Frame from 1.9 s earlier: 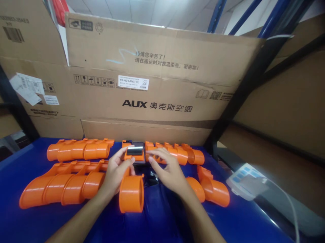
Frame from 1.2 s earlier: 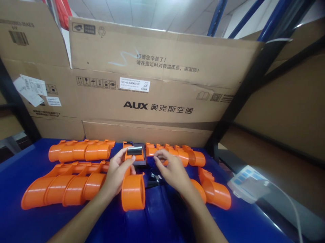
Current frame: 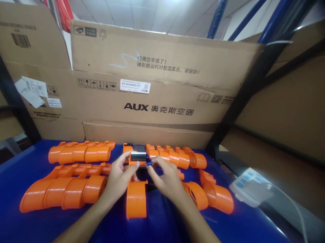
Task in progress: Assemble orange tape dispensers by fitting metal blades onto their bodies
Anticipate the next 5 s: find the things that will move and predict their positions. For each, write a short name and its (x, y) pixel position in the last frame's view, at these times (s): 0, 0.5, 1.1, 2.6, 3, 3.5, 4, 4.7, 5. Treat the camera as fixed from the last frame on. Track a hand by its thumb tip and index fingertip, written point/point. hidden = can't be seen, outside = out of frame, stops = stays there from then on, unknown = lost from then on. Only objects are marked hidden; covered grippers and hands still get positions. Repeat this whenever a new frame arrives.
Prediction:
orange tape dispenser body: (137, 188) (137, 189) (135, 200) (128, 185) (129, 187) (128, 190) (129, 197) (131, 192) (132, 193)
blue plastic side cover: (149, 161) (147, 163) (146, 164) (122, 152) (124, 153) (122, 153) (125, 160) stops
blue plastic piece: hidden hidden hidden hidden hidden (144, 170) (150, 165) (148, 161) (148, 161)
left hand: (140, 161)/(137, 153) (140, 162)/(137, 153) (146, 170)/(146, 156) (125, 148)/(132, 156) (126, 151)/(134, 152) (124, 152)/(137, 152) (127, 155)/(137, 153) stops
right hand: (150, 164)/(150, 168) (147, 165)/(150, 171) (154, 159)/(150, 156) (138, 190)/(141, 187) (140, 180)/(143, 182) (146, 160)/(150, 170) (158, 152)/(161, 161) (154, 154)/(153, 159) unknown

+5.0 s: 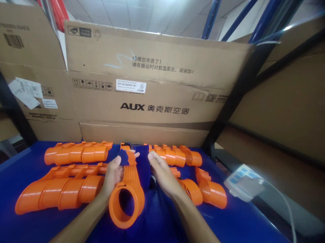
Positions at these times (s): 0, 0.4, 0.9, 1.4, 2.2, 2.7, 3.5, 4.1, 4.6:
orange tape dispenser body: (128, 192) (127, 192) (141, 173) (142, 171) (129, 160) (128, 160) (132, 155) (146, 166) (113, 143)
blue plastic side cover: (121, 157) (120, 156) (129, 159) (129, 159) hidden hidden hidden hidden hidden
blue plastic piece: (144, 160) (143, 159) (143, 154) (143, 155) (143, 162) (142, 163) (145, 159) (152, 142) (121, 136)
left hand: (123, 154)/(133, 151) (123, 153)/(132, 149) (129, 156)/(128, 147) (130, 159)/(126, 147) (131, 160)/(125, 144) (132, 159)/(125, 148) (128, 163)/(124, 142) (144, 178)/(146, 155) (109, 152)/(119, 136)

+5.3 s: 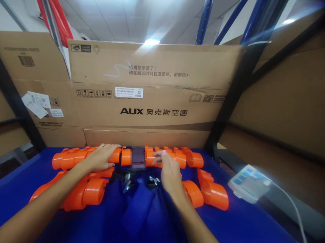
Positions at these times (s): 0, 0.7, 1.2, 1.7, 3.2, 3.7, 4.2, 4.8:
orange tape dispenser body: hidden (103, 157) (100, 141) (144, 178) hidden (122, 178) (133, 187) (135, 187)
serrated metal blade: hidden hidden hidden hidden hidden (137, 166) (150, 154) (150, 152)
left hand: (113, 162)/(121, 146) (101, 163)/(110, 145) (99, 150)/(103, 131) (133, 194)/(153, 178) unknown
right hand: (164, 151)/(154, 159) (166, 150)/(153, 156) (165, 151)/(153, 158) (155, 149)/(154, 165) (136, 175)/(132, 178) (143, 166)/(140, 167) (154, 152)/(155, 154) (154, 151)/(154, 154)

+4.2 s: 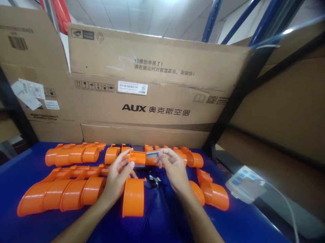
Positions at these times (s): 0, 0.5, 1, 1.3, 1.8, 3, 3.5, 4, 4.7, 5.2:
orange tape dispenser body: (135, 187) (138, 187) (137, 187) (137, 189) (120, 178) (116, 174) (117, 176) (118, 177) (125, 184) (127, 184)
serrated metal blade: (153, 153) (153, 151) (147, 152) (140, 154) (128, 146) (124, 143) (126, 144) (128, 145) (134, 149) (136, 150)
left hand: (133, 160)/(129, 147) (135, 160)/(131, 148) (134, 160)/(131, 149) (135, 161)/(132, 149) (121, 152)/(123, 150) (116, 148)/(118, 146) unknown
right hand: (158, 151)/(158, 154) (158, 151)/(157, 153) (152, 154)/(151, 154) (148, 159)/(142, 164) (146, 180)/(150, 181) (142, 169)/(139, 172) (141, 180)/(134, 170) (144, 178)/(137, 176) (133, 178)/(137, 175) unknown

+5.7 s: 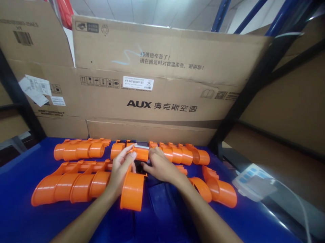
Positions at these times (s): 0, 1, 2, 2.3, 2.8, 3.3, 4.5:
orange tape dispenser body: (134, 181) (147, 188) (138, 182) (137, 183) (137, 183) (137, 182) (140, 182)
shiny dark curved metal plate: hidden (152, 154) (139, 152) stops
left hand: (135, 151)/(135, 144) (146, 161)/(142, 149) (139, 158)/(136, 151) stops

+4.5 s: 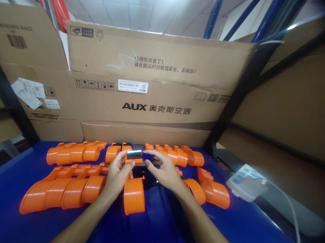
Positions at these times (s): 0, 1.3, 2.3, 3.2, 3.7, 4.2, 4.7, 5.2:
orange tape dispenser body: (134, 186) (135, 189) (132, 199) (124, 185) (130, 195) (130, 188) (143, 181) (144, 178)
blue plastic side cover: (147, 157) (144, 164) (141, 166) (114, 154) (125, 160) (124, 157) (131, 162) (132, 162)
blue plastic side cover: hidden hidden hidden hidden (147, 166) (142, 163) (143, 157) (142, 157)
left hand: (136, 160)/(132, 152) (137, 162)/(134, 155) (140, 168)/(145, 157) (112, 152)/(127, 145) (126, 159)/(135, 151) (125, 157)/(131, 150) (132, 162)/(129, 148) (134, 164)/(128, 149)
right hand: (147, 159)/(144, 152) (147, 167)/(149, 171) (144, 162)/(147, 158) (143, 179)/(147, 182) (149, 157)/(156, 165) (143, 165)/(147, 166) (147, 163)/(145, 155) (146, 164)/(143, 155)

